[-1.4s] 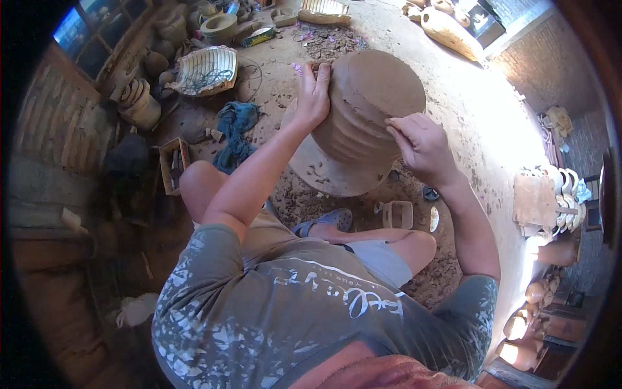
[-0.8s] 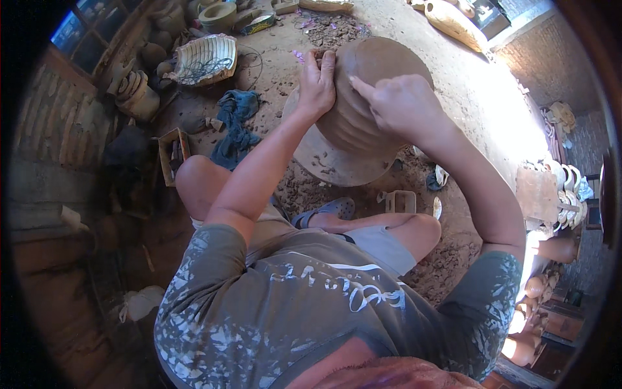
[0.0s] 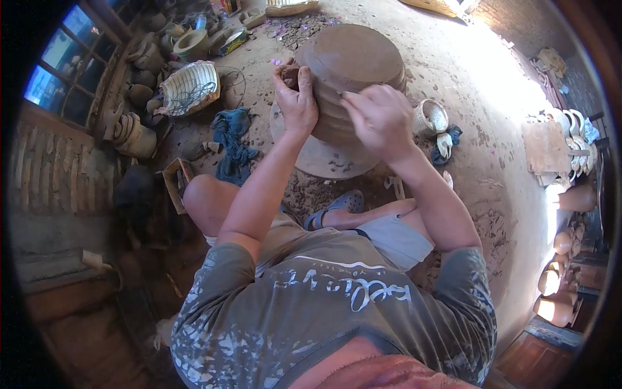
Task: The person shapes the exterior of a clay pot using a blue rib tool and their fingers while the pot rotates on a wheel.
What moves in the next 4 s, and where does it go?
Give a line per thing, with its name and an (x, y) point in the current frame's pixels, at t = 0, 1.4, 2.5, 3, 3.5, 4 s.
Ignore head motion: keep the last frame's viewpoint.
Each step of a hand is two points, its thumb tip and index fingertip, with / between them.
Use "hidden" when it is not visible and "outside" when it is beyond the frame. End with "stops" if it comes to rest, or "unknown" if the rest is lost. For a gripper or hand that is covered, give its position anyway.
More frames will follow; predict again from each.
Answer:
ribbed clay pot: (352, 76) (343, 86) (343, 86) (349, 86) (350, 80) (339, 86)
small lump of clay: (291, 76) (353, 182) hidden (282, 50) (301, 41) (313, 21)
left hand: (303, 68)/(291, 63) (360, 167)/(358, 188) (352, 161)/(350, 161) (299, 44)/(286, 44) (330, 47)/(302, 39) (329, 39)/(330, 22)
right hand: (351, 103)/(353, 99) (356, 193)/(365, 190) (376, 179)/(376, 172) (382, 154)/(384, 146) (334, 81)/(340, 82) (353, 93)/(356, 90)

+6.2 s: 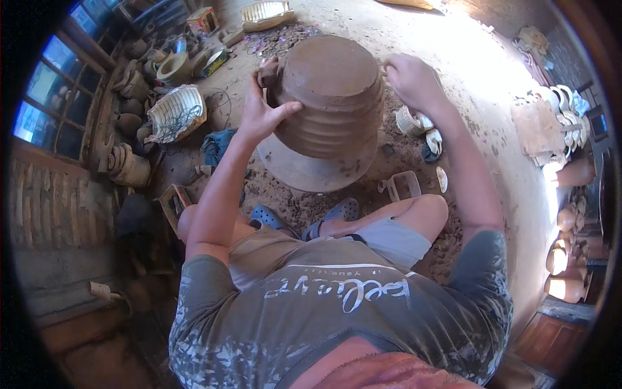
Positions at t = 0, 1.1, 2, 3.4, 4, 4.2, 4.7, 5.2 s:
round pottery wheel: (318, 156) (305, 149) (305, 149) (315, 157) (314, 155) (317, 154) (312, 156) (299, 152)
small lump of clay: (269, 75) (328, 158) (335, 150) (265, 70) (274, 60) (276, 57) (267, 79) (298, 120)
left hand: (296, 98)/(268, 66) (324, 149)/(337, 167) (350, 153)/(351, 154) (269, 63)/(274, 64) (272, 54)/(281, 53) (274, 54)/(279, 54) (273, 72)/(267, 69) (309, 125)/(280, 108)
right hand: (388, 69)/(386, 68) (338, 169)/(331, 141) (359, 163)/(356, 151) (315, 97)/(319, 98) (373, 101)/(374, 93) (363, 104)/(366, 96) (334, 102)/(340, 95) (342, 96)/(350, 86)

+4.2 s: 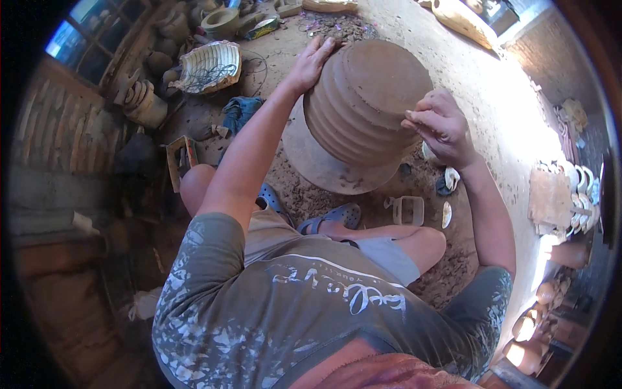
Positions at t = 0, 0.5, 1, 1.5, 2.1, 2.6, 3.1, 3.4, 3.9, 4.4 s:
round pottery wheel: (340, 154) (337, 155) (327, 148) (328, 149) (332, 151) (351, 160) (332, 147) (323, 148) (320, 147) (317, 147)
small lump of clay: (331, 44) (317, 63) (336, 115) (372, 152) (359, 153) (314, 88) (360, 156) (383, 185) (350, 156) (351, 152)
left hand: (332, 41)/(335, 42) (326, 58)/(320, 53) (346, 124)/(322, 97) (376, 165)/(364, 139) (354, 159)/(357, 130) (347, 104)/(315, 74) (364, 169)/(336, 124) (385, 201)/(383, 164) (360, 173)/(347, 146) (361, 165)/(336, 130)
right hand: (408, 124)/(413, 117) (380, 111)/(389, 107) (390, 108)/(402, 101) (371, 97)/(385, 90) (439, 88)/(440, 88) (434, 91)/(433, 89) (437, 108)/(437, 109) (438, 116)/(440, 118) (376, 109)/(384, 106) (384, 101)/(386, 94)

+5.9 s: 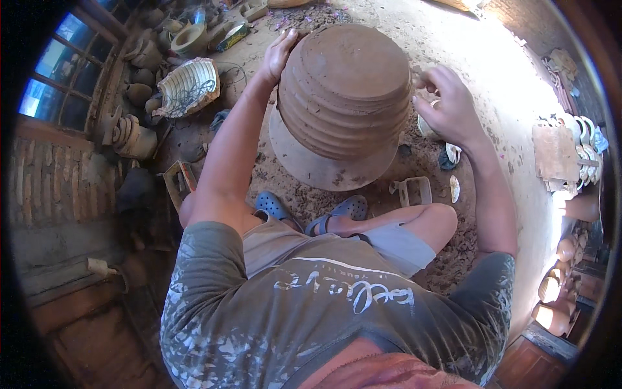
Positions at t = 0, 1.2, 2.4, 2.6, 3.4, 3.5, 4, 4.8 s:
round pottery wheel: (332, 151) (330, 153) (316, 149) (318, 147) (322, 150) (325, 151) (332, 152) (317, 149)
small lump of clay: (291, 36) (294, 122) (305, 131) (293, 110) (285, 90) (283, 82) (280, 57) (360, 172)
left hand: (294, 30)/(306, 34) (298, 130)/(287, 104) (309, 138)/(301, 120) (295, 116)/(290, 101) (290, 94)/(282, 81) (283, 83)/(282, 70) (278, 53)/(284, 49) (348, 181)/(348, 155)
right hand: (420, 93)/(425, 86) (426, 97)/(430, 93) (343, 48)/(339, 48) (342, 60)/(339, 60) (345, 72)/(346, 69) (363, 81)/(362, 78) (435, 93)/(436, 96) (422, 90)/(428, 90)

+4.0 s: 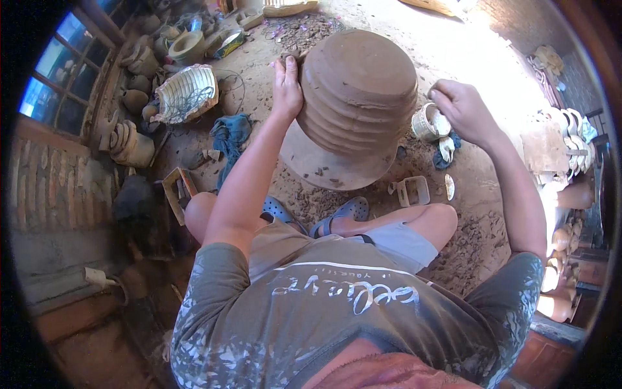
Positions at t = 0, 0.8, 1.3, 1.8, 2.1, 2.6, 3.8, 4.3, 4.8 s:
small lump of clay: (289, 61) (371, 167) (304, 123) (355, 193) (362, 191) (373, 190) (309, 54) (308, 43) (302, 53)
left hand: (288, 57)/(291, 54) (362, 175)/(359, 152) (308, 128)/(299, 107) (356, 186)/(360, 202) (376, 181)/(376, 188) (379, 175)/(375, 193) (340, 56)/(315, 43) (326, 51)/(315, 35) (328, 54)/(302, 42)
right hand: (436, 93)/(436, 96) (423, 92)/(427, 92) (410, 110)/(418, 114) (362, 211)/(367, 195) (376, 196)/(379, 180) (385, 195)/(384, 183) (385, 125)/(395, 126) (391, 121)/(406, 127) (401, 138)/(405, 112)

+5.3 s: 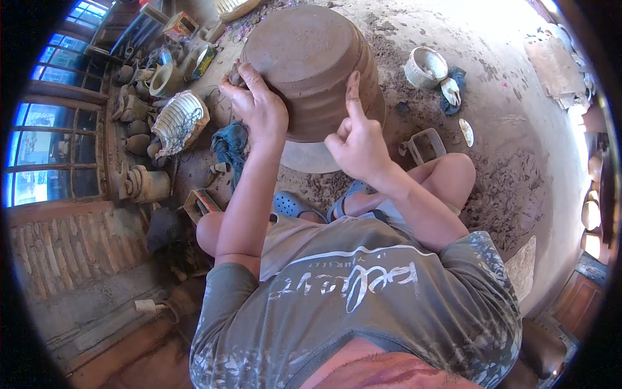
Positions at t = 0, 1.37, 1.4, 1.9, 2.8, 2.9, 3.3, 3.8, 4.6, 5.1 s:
round pottery wheel: (316, 136) (336, 126) (336, 126) (331, 134) (331, 126) (331, 125) (334, 125) (347, 132) (395, 129) (395, 129)
small lump of clay: (238, 78) (344, 164) (348, 166) (227, 72) (226, 47) (226, 45) (222, 54) (227, 68) (325, 154) (222, 76)
left hand: (245, 63)/(230, 70) (347, 146)/(353, 161) (350, 146)/(355, 160) (274, 63)/(235, 63) (254, 55)/(236, 33) (254, 55)/(237, 31) (253, 58)/(231, 42) (262, 59)/(229, 54) (330, 148)/(337, 159) (252, 69)/(234, 66)
right hand: (336, 135)/(359, 74) (359, 166)/(357, 153) (361, 164)/(358, 151) (373, 93)/(373, 83) (341, 105)/(366, 99) (346, 100)/(371, 95) (378, 61)/(372, 48) (336, 139)/(351, 88) (341, 172)/(339, 154) (375, 104)/(377, 94)

